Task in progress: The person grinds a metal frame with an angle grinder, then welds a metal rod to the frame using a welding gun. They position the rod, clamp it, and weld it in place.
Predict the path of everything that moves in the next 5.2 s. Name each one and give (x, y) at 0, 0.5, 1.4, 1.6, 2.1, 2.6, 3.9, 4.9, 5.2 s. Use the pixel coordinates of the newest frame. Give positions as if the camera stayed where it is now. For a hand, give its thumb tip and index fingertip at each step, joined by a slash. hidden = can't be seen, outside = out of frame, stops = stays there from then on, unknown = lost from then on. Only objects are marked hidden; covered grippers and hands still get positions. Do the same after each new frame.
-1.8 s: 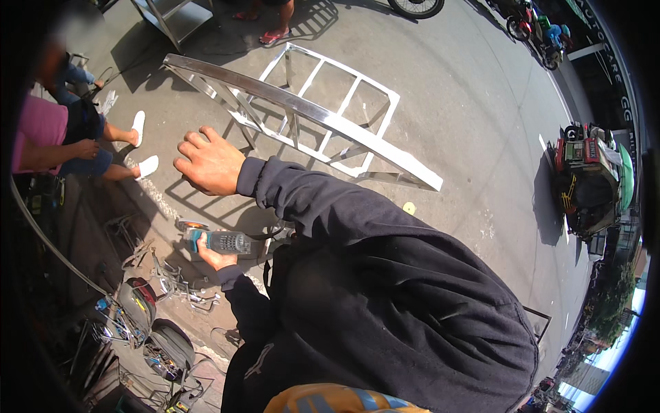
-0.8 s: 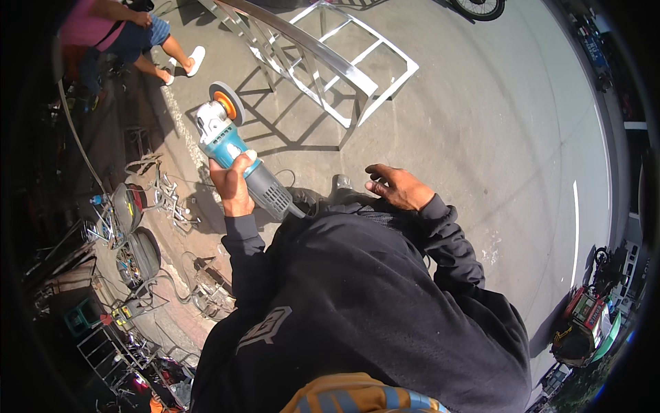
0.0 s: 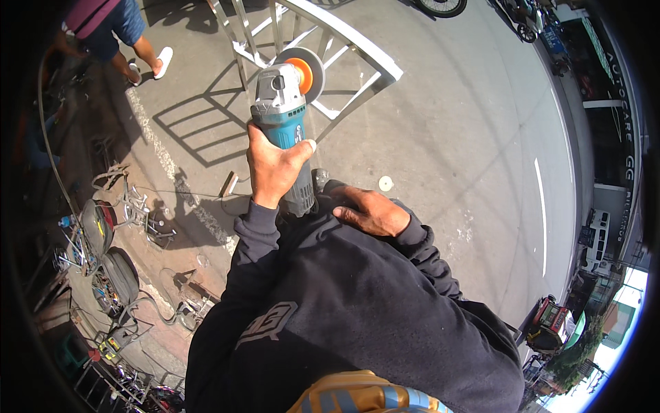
teal angle grinder: (284, 119) (304, 102) (353, 138) (349, 143) (359, 149) (360, 151) (363, 156) stops
left hand: (308, 141)/(278, 120) (325, 134)/(294, 106) (366, 181)/(333, 137) (365, 186)/(328, 148) (366, 193)/(335, 149) (362, 196)/(332, 148) (364, 201)/(332, 153) (368, 202)/(330, 153) (365, 204)/(334, 162)
right hand: (336, 212)/(335, 193) (377, 173)/(375, 159) (348, 145)/(346, 116) (344, 144)/(342, 120) (346, 144)/(344, 124) (346, 144)/(344, 124) stops

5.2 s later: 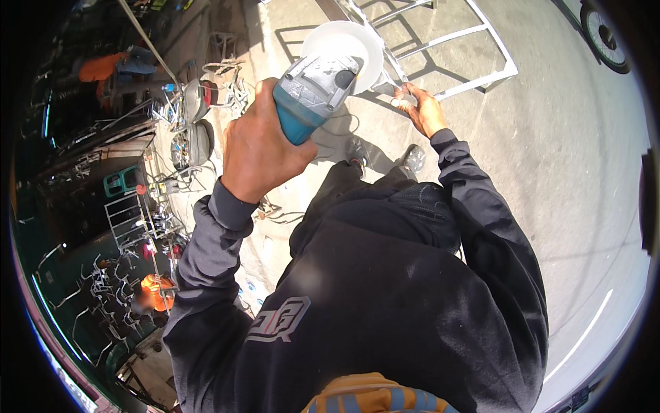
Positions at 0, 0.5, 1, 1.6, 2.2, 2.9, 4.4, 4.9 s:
teal angle grinder: (316, 91) (315, 88) (314, 91) (311, 96) (320, 84) (319, 89) (346, 65) (337, 67)
left hand: (302, 132)/(275, 84) (304, 130)/(278, 85) (303, 130)/(277, 86) (301, 136)/(275, 91) (313, 123)/(283, 76) (322, 128)/(286, 79) (312, 98)/(308, 45) (314, 104)/(299, 60)

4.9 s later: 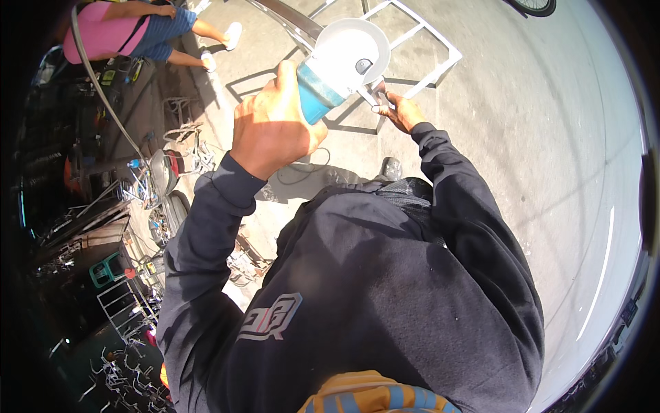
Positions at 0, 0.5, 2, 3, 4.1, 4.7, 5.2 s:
teal angle grinder: (330, 75) (336, 73) (246, 197) (310, 230) (309, 210) stops
yellow electrode holder: hidden hidden hidden (397, 229) (397, 229) (420, 218) (412, 244)
metal ground clamp with black cable: hidden hidden hidden (323, 282) hidden hidden (295, 260)
left hand: (314, 116)/(294, 75) (317, 119)/(295, 71) (229, 199)/(248, 185) (345, 234)/(352, 228) (368, 256)/(373, 258) (421, 214)/(427, 217) (412, 241)/(416, 247)
right hand: (372, 111)/(382, 92) (371, 111)/(383, 94) (297, 232)/(267, 189) (329, 224)/(337, 214) (330, 207)/(327, 198) (325, 248)/(332, 243) (314, 252)/(324, 250)

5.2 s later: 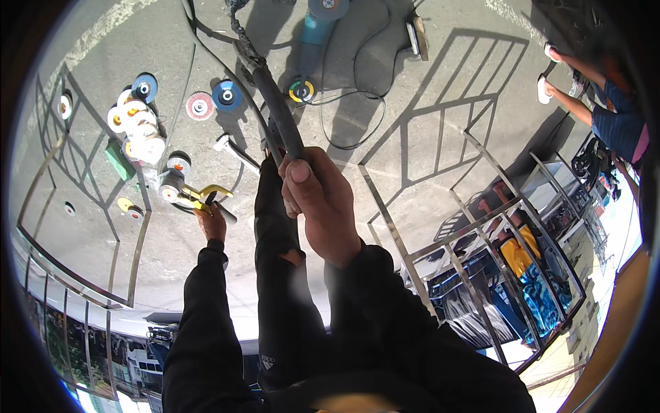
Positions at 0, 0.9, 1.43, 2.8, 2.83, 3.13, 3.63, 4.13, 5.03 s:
yellow electrode holder: (204, 199) (159, 284) (298, 360) (124, 212) (121, 224) (139, 391) hidden hidden outside
metal ground clamp with black cable: (237, 15) (504, 149) hidden (409, 223) (396, 220) (427, 206) (505, 169) (457, 114) (369, 136)
left hand: (212, 202)/(200, 204) (186, 296)/(180, 293) (285, 380)/(268, 360) (159, 248)/(149, 235) (156, 255)/(150, 241) (189, 345)/(167, 347) unknown
right hand: (298, 163)/(283, 177) (444, 367)/(408, 361) (337, 352)/(296, 344) (413, 310)/(426, 305) (401, 313)/(417, 309) (361, 351)/(379, 338) outside outside outside

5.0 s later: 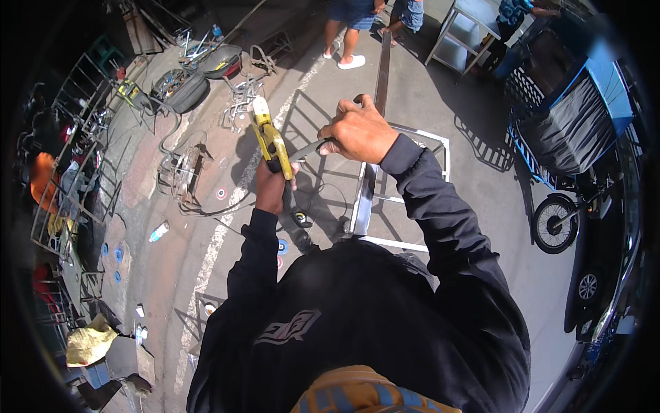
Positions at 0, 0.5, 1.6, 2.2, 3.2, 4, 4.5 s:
yellow electrode holder: (270, 142) (217, 276) (134, 412) (189, 271) (208, 309) (180, 250) (188, 252)
metal ground clamp with black cable: (325, 196) (337, 214) (337, 214) (337, 214) (330, 220) (362, 233) (374, 187)
left hand: (297, 164)/(286, 156) (224, 275)/(227, 274) (174, 395)/(141, 408) (191, 277)/(193, 279) (216, 316)/(218, 320) (191, 262)/(186, 259) (198, 263)/(196, 259)
right hand: (326, 153)/(325, 137) (322, 223)/(310, 201) (377, 327)/(357, 311) (266, 256)/(271, 248) (329, 224)/(330, 221) (344, 230)/(346, 232) (361, 184)/(366, 195)

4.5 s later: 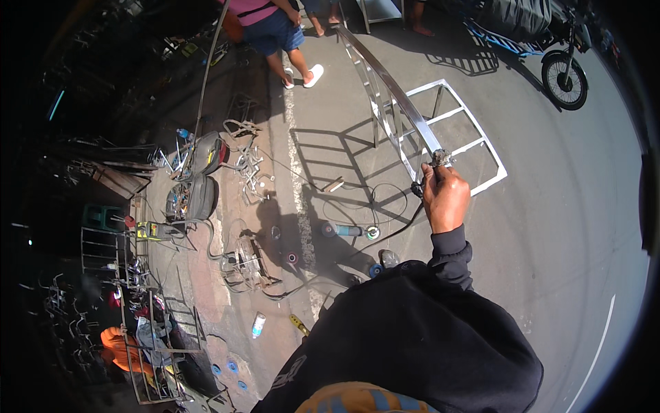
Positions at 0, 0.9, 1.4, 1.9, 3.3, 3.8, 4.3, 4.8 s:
yellow electrode holder: (300, 326) (303, 371) (208, 354) (211, 360) (278, 360) (214, 340) (189, 309) (216, 322)
thin welding rod: hidden hidden hidden hidden hidden (176, 289) (177, 326) (236, 364)
left hand: (315, 329)/(311, 327) (324, 374)/(312, 367) (204, 371)/(207, 355) (222, 354)/(221, 354) (274, 371)/(283, 369) (224, 351)/(222, 339) (194, 335)/(203, 318) (214, 353)/(238, 336)
right hand: (426, 167)/(435, 173) (329, 354)/(315, 343) (253, 380)/(255, 369) (243, 370)/(243, 358) (244, 281)/(247, 282) (181, 297)/(183, 299) (175, 331)/(173, 315) (223, 366)/(229, 344)

